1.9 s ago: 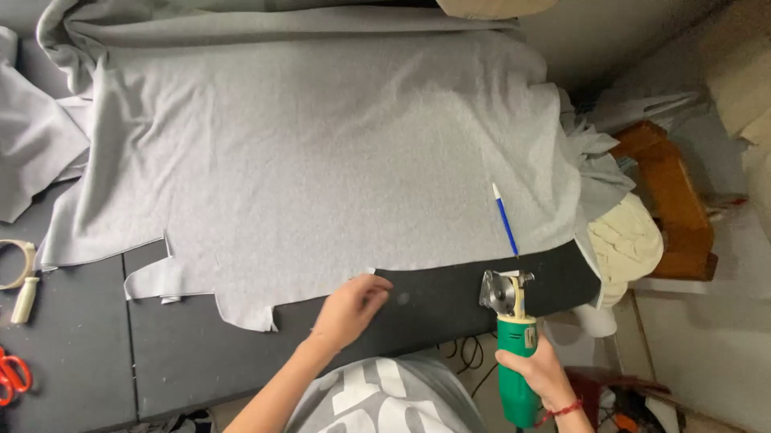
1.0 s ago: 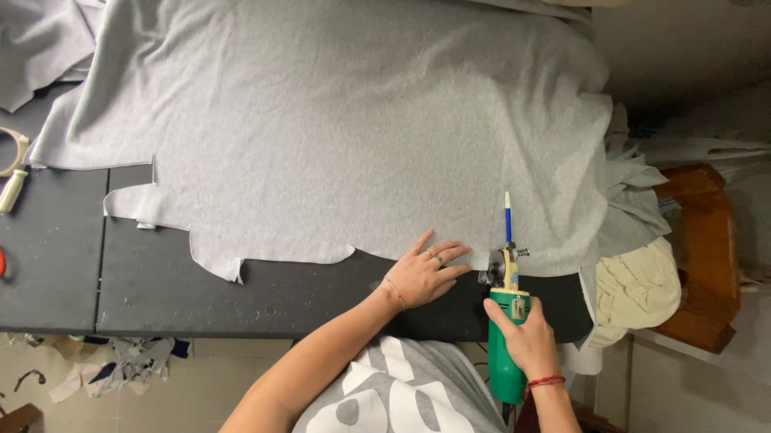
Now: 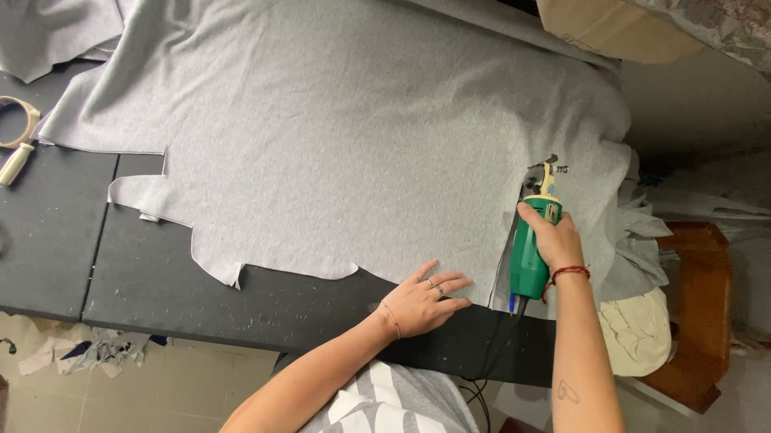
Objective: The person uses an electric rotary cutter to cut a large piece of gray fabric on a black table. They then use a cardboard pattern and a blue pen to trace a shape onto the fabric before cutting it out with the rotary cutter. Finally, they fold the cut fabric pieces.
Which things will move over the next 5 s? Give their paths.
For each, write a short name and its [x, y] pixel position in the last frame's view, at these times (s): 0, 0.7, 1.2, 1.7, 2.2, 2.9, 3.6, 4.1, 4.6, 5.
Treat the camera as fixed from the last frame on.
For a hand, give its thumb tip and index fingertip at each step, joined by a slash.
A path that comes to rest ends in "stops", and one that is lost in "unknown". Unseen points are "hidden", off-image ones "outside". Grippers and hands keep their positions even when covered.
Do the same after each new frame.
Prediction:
green electric rotary cutter: [537, 220] [575, 186] [529, 162] [466, 140] [396, 118] [384, 126] [559, 335] [538, 310] [514, 302] [476, 291]
left hand: [452, 310]/[467, 300] [457, 304]/[468, 297] [453, 307]/[468, 295] [450, 307]/[461, 306] [318, 172]/[323, 161] [318, 175]/[321, 161] [420, 304]/[431, 288] [400, 297]/[407, 292] stops
right hand: [508, 204]/[549, 215] [563, 206]/[565, 192] [521, 186]/[517, 165] [459, 164]/[459, 143] [389, 150]/[398, 126] [367, 155]/[384, 122] [547, 356]/[549, 325] [530, 336]/[527, 306] [501, 332]/[502, 295] [468, 324]/[472, 288]

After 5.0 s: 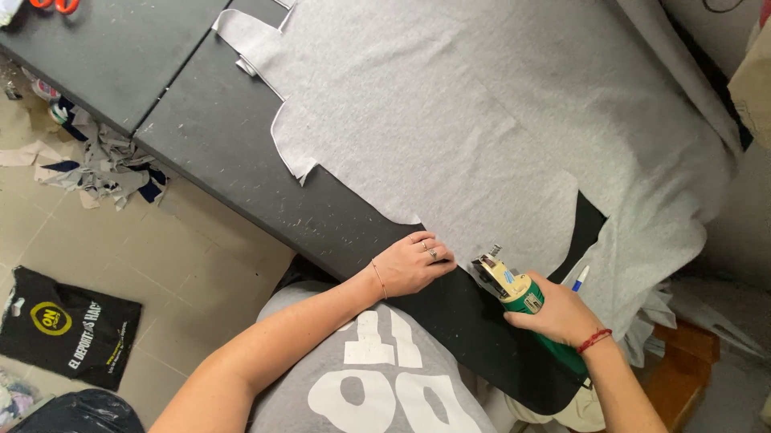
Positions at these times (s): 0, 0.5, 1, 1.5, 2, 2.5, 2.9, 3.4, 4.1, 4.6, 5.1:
green electric rotary cutter: [524, 297] [493, 267] [457, 233] [421, 200] [387, 166] [345, 131] [319, 108] [381, 243] [420, 342] [277, 172] [252, 120]
gray fabric scrap strip: hidden hidden hidden [418, 220] [415, 217] [394, 202] [368, 181] [249, 117] [234, 116] stops
left hand: [443, 268]/[453, 266] [406, 226]/[409, 227] [384, 209]/[384, 213] [377, 207]/[378, 215] [378, 206]/[375, 214] [380, 207]/[378, 214] [366, 186]/[365, 194] [120, 35]/[122, 6] [258, 91]/[251, 69] [245, 89]/[249, 66] [233, 84]/[246, 63]
right hand: [504, 323]/[518, 293] [468, 290]/[490, 265] [431, 256]/[457, 233] [394, 223]/[426, 200] [356, 189]/[391, 164] [319, 158]/[354, 135] [294, 137]/[326, 114] [347, 240]/[371, 233] [350, 273]/[382, 282] [250, 163]/[278, 184] [229, 94]/[261, 132]

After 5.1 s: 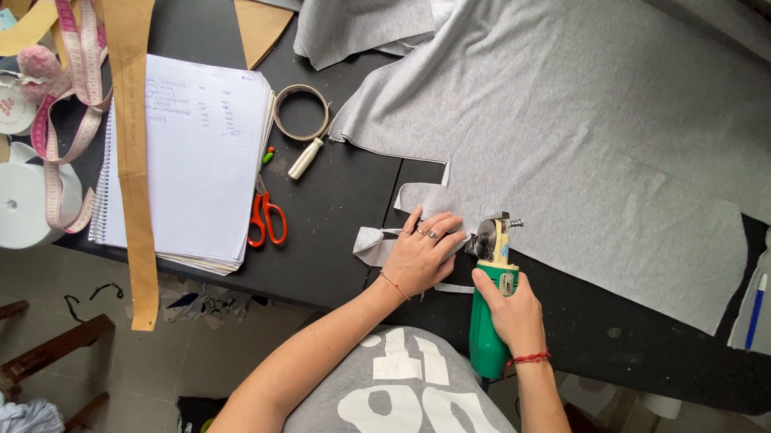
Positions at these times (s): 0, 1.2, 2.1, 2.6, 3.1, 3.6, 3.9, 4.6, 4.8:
green electric rotary cutter: [495, 284] [499, 191] [454, 223] [450, 192] [475, 152] [497, 177] [626, 274] [703, 140] [695, 126]
gray fabric scrap strip: [392, 247] [400, 227] [340, 216] stops
left hand: [453, 252]/[464, 234] [425, 230]/[437, 233] [412, 184]/[425, 151] [419, 158]/[435, 149] [420, 159]/[433, 148] [421, 159]/[437, 148] [477, 199]/[492, 190] [605, 291]/[599, 289] [601, 285]/[590, 293]
right hand: [478, 274]/[493, 285] [468, 207]/[498, 189] [443, 201]/[460, 214] [433, 153]/[464, 190] [452, 112]/[484, 155] [466, 164]/[476, 179] [603, 289]/[609, 263] [722, 169]/[692, 137] [720, 150]/[684, 123]

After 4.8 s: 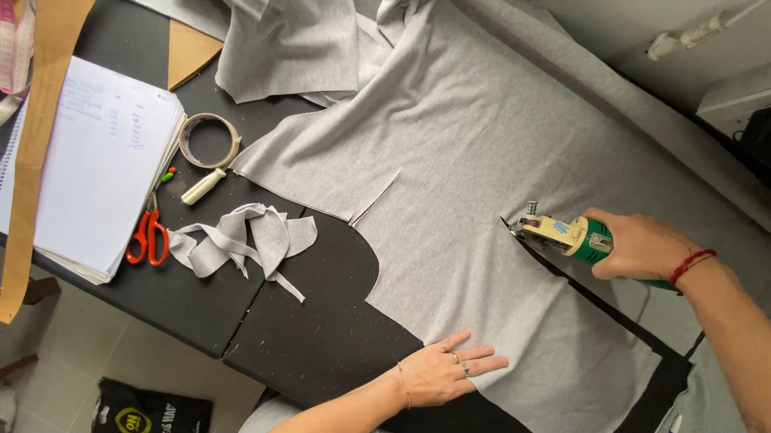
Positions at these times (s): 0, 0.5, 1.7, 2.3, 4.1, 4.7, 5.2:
green electric rotary cutter: [592, 241] [568, 226] [515, 220] [447, 184] hidden hidden outside
gray fabric scrap strip: [247, 241] [247, 241] [247, 241] [247, 241] [247, 241] [247, 241] [263, 302]
cut gray fabric panel: [506, 313] [506, 313] [506, 313] [506, 313] [387, 202] outside outside
left hand: [470, 384]/[460, 390] [470, 388]/[461, 389] [430, 261]/[439, 247] [414, 250]/[421, 229] [334, 169]/[351, 164] [238, 131]/[243, 114] [223, 319]/[223, 310]
right hand: [607, 273]/[585, 234] [581, 255]/[558, 216] [516, 251]/[515, 226] [435, 218]/[449, 182] unknown

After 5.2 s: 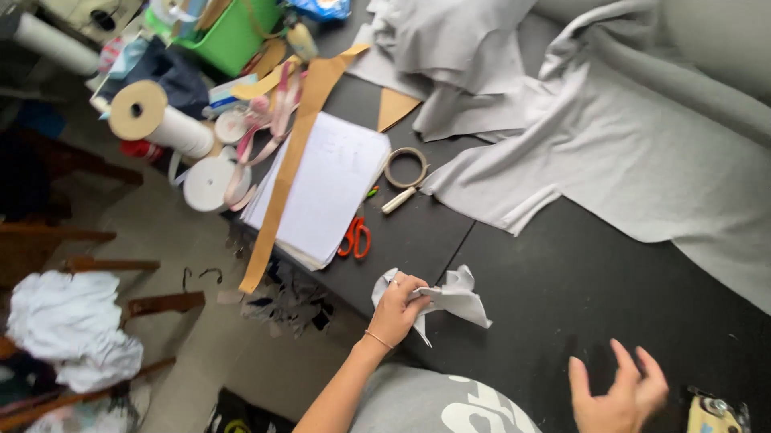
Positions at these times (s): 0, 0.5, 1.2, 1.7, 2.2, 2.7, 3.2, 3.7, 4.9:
blue pen with white cap: hidden hidden outside outside outside outside outside outside [671, 404]
large gray fabric sheet: [663, 168] [663, 168] [729, 190] [705, 189] [731, 210] [722, 218] [715, 220] [691, 270] [696, 256]
gray fabric scrap strip: [436, 297] [268, 290] hidden hidden hidden hidden hidden hidden hidden
left hand: [424, 298]/[425, 290] [275, 304]/[260, 292] [480, 189]/[469, 195] [494, 185]/[484, 184] [455, 222]/[446, 216] [457, 235]/[453, 238] [464, 238]/[458, 241] [413, 272]/[414, 279] [506, 197]/[488, 173]
right hand: [580, 364]/[617, 349] [486, 343]/[489, 317] [682, 400]/[708, 388] outside unknown

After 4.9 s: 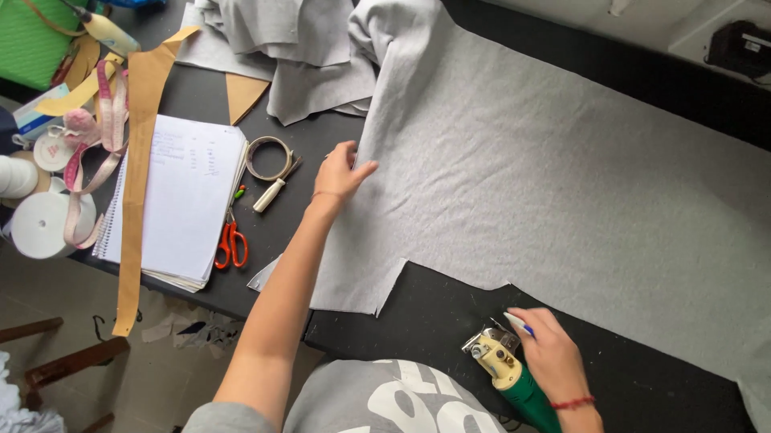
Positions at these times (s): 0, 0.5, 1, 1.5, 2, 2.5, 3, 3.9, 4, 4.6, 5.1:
blue pen with white cap: [528, 330] [472, 285] [409, 298] [383, 276] [559, 301] [636, 289] [602, 294] [591, 284] [592, 285] [595, 283] [606, 283]
long curved cardboard pattern: [135, 174] [135, 174] [133, 142] [306, 214] [435, 255] [476, 229] [504, 273] [473, 256] [474, 257] [480, 256] [483, 258]
left hand: [372, 170]/[353, 149] [392, 244]/[385, 212] [155, 211]/[122, 211] [342, 222]/[331, 213] [404, 225]/[403, 213] [364, 207]/[362, 213] [367, 243]/[358, 235] [330, 229]/[315, 217] [329, 229]/[313, 220] [331, 228]/[327, 228] [335, 230]/[342, 229]
right hand: [518, 328]/[510, 315] [470, 270]/[472, 269] [414, 287]/[414, 282] [368, 300]/[385, 240] [543, 316]/[535, 295] [616, 291]/[599, 277] [566, 304]/[574, 292] [566, 292]/[566, 291] [569, 292]/[569, 292] [571, 290]/[571, 289] [567, 289]/[582, 292]

